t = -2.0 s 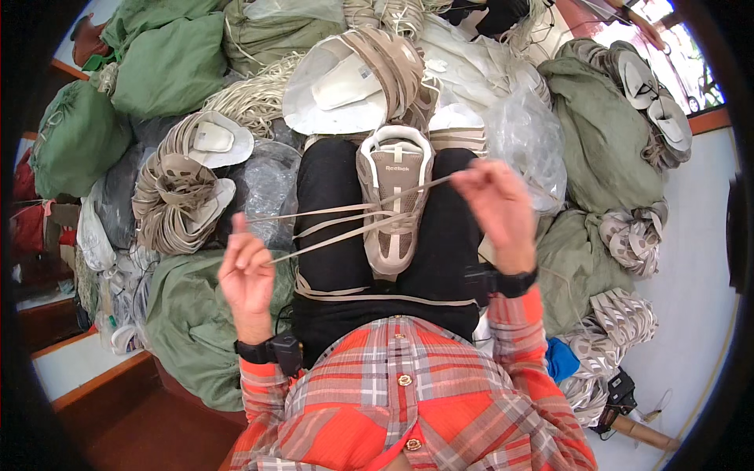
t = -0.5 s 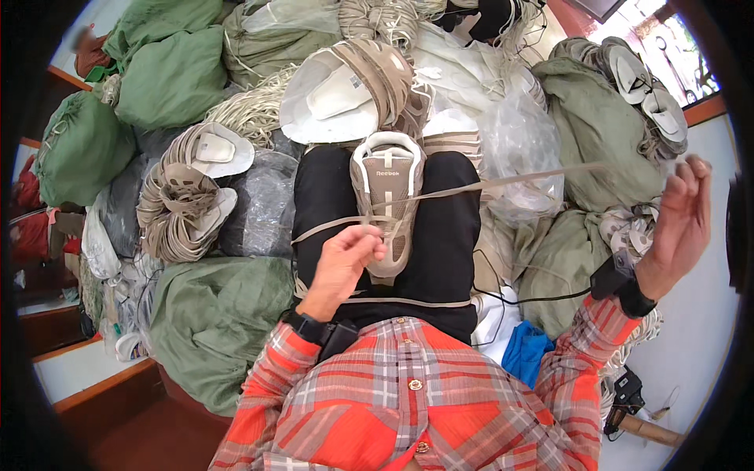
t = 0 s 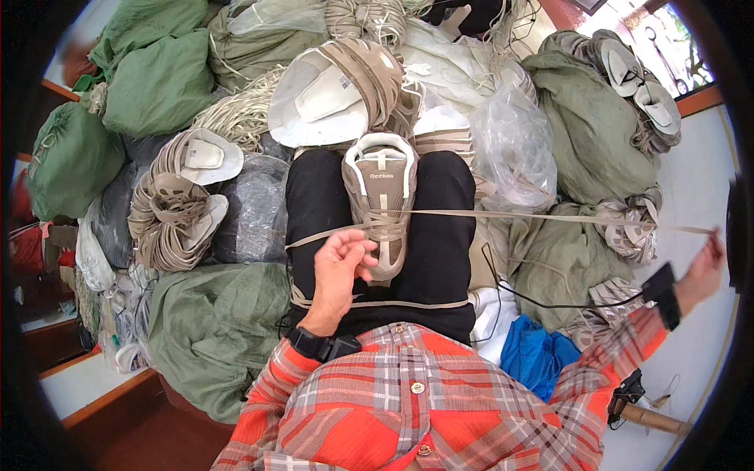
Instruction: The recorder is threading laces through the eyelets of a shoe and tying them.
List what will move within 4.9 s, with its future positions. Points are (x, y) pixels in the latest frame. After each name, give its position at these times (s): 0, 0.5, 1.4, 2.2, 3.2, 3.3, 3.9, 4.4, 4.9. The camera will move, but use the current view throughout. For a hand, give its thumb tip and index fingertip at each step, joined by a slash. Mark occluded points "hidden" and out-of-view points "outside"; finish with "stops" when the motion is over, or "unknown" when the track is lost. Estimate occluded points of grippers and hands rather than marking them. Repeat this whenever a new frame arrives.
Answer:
beige flat shoelace: (412, 213) (392, 215) (394, 216) (376, 218) (353, 203) (353, 204) (377, 215) (381, 214) (389, 223)
left hand: (359, 244)/(363, 234) (358, 228)/(362, 215) (390, 204)/(396, 201) (314, 199)/(322, 201) (53, 214)/(56, 200) (55, 213)/(59, 199) (363, 208)/(352, 204) (361, 196)/(365, 194) (378, 204)/(369, 205)
right hand: (712, 236)/(709, 225) (426, 210)/(424, 201) (412, 220)/(413, 211) (411, 241)/(420, 231) (404, 224)/(402, 217) (404, 225)/(402, 217) (413, 220)/(405, 235) (404, 211)/(397, 225) (409, 218)/(411, 232)

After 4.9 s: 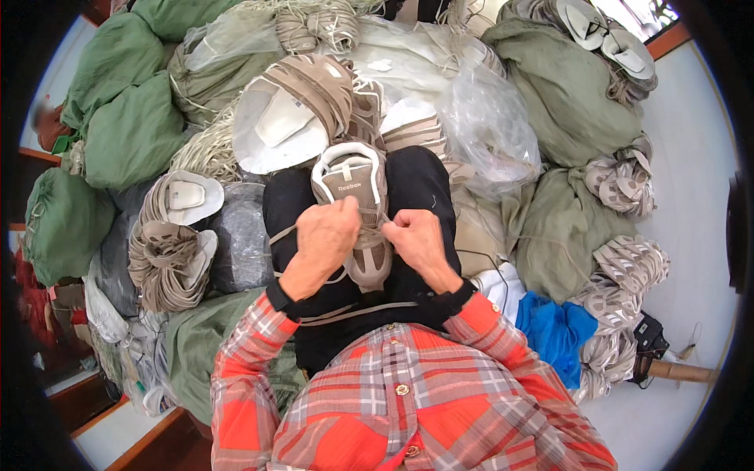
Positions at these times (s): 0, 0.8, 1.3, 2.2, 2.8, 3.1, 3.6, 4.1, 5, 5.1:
beige flat shoelace: (369, 228) (206, 283) (419, 201) (364, 227) (351, 233) (361, 223) (393, 205) (361, 224) (355, 218) (347, 217)
taupe and white sneaker upper: (358, 214) (320, 246) (365, 212) (363, 213) stops
left hand: (354, 212)/(346, 215) (120, 302)/(142, 280) (356, 178)/(352, 165) (362, 172)/(363, 179) (370, 172)/(364, 182) (336, 203)/(337, 207) (294, 202)/(298, 200) (361, 219)/(358, 212) (294, 231)/(290, 225) (242, 236)/(242, 235)
right hand: (388, 221)/(394, 233) (282, 281)/(276, 282) unknown

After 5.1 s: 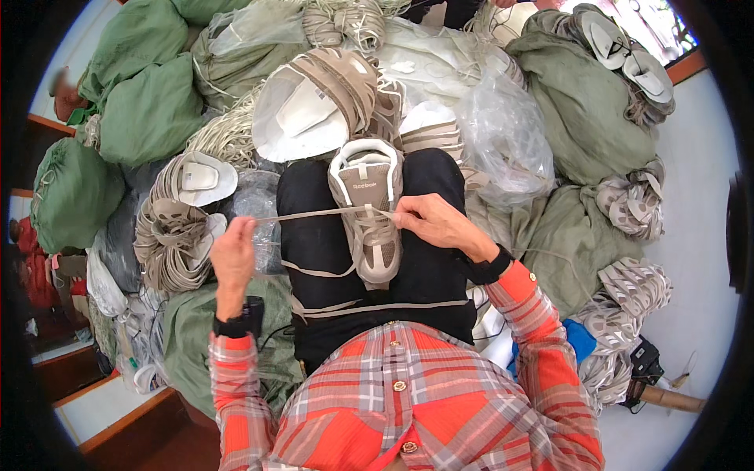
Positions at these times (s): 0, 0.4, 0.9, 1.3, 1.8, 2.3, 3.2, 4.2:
beige flat shoelace: (359, 213) (343, 214) (312, 229) (311, 279) (353, 251) (358, 233) (345, 219) (396, 210)
left hand: (253, 222)/(253, 222) (226, 241)/(224, 236) (198, 275)/(198, 272) (203, 258)/(204, 259) (314, 215)/(319, 204) (344, 215)/(340, 215) (272, 293)/(287, 284) (379, 207)/(379, 192)
right hand: (395, 218)/(402, 221) (384, 207)/(395, 205) (342, 226)/(344, 225) (316, 308)/(320, 302) (327, 359)/(328, 350) (368, 203)/(365, 200) (395, 176)/(397, 173) (428, 191)/(423, 188)

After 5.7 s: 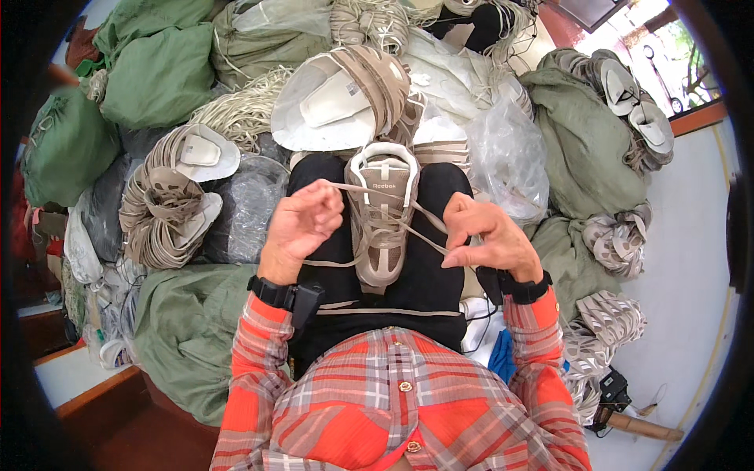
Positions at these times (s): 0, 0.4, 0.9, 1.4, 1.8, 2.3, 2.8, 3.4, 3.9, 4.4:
beige flat shoelace: (386, 217) (376, 204) (359, 200) (377, 217) (375, 226) (380, 224) (375, 211) (379, 209) (374, 220) (322, 233)
left hand: (321, 190)/(327, 195) (164, 200)/(171, 198) (107, 198)/(110, 186) (353, 198)/(349, 195) (356, 202)/(354, 202) (360, 195)/(355, 206) (278, 213)/(277, 219) (328, 196)/(330, 191) (339, 224)/(337, 225) (210, 260)/(212, 264)
right hand: (447, 268)/(452, 256) (421, 223)/(421, 218) (377, 205)/(374, 196) (405, 193)/(402, 185) (384, 192)/(376, 186) (378, 193)/(372, 188) (394, 162)/(384, 169) (474, 151)/(468, 143) (452, 212)/(446, 205) (352, 228)/(356, 238)

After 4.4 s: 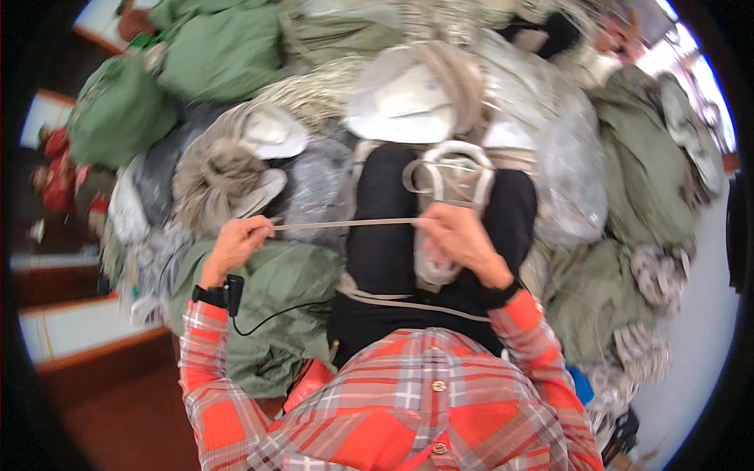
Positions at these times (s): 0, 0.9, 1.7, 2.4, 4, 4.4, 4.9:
beige flat shoelace: (389, 221) (353, 328) (435, 203) (438, 205) (458, 229) (458, 222) (463, 212)
left hand: (268, 234)/(269, 238) (191, 194)/(195, 189) (428, 233)/(415, 234) (430, 240)/(421, 238) (434, 232)/(437, 223) (439, 231)/(440, 213) (455, 231)/(460, 212)
right hand: (420, 221)/(423, 232) (377, 346)/(381, 335) (438, 251)/(442, 222) (437, 232)/(437, 229) (710, 303)/(710, 299) (565, 246)/(565, 230) (479, 232)/(482, 228)

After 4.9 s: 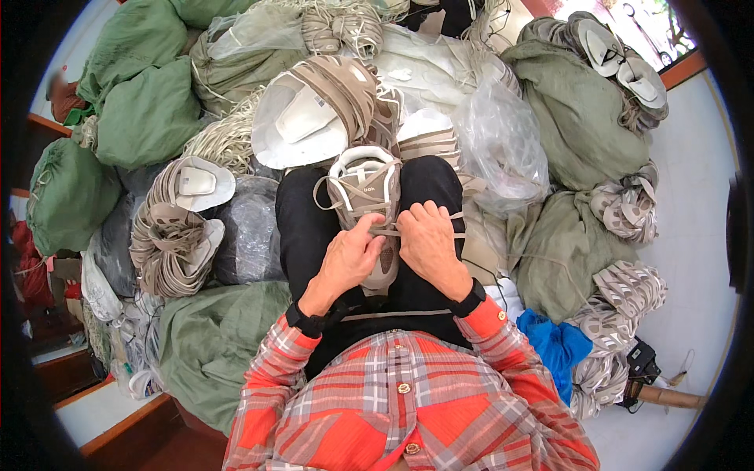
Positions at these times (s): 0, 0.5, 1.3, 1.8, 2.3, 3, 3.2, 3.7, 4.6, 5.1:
beige flat shoelace: (383, 220) (381, 217) (363, 218) (365, 229) (349, 236) (360, 222) (357, 225) (357, 226) (374, 226) (389, 220)
left hand: (379, 241)/(380, 221) (382, 240)/(396, 224) (326, 220)/(318, 215) (210, 241)/(213, 248) (76, 313)/(77, 304) (342, 232)/(337, 233) (343, 232)/(339, 232) (344, 232)/(339, 236) (362, 238)/(357, 247) (346, 241)/(350, 226)
right hand: (404, 234)/(406, 230) (410, 242)/(413, 237) (398, 240)/(405, 234) (423, 274)/(433, 265) (373, 238)/(370, 227) (365, 251)/(364, 228) (370, 248)/(361, 224) (368, 241)/(357, 224) (435, 180)/(434, 186) (689, 229)/(691, 217)

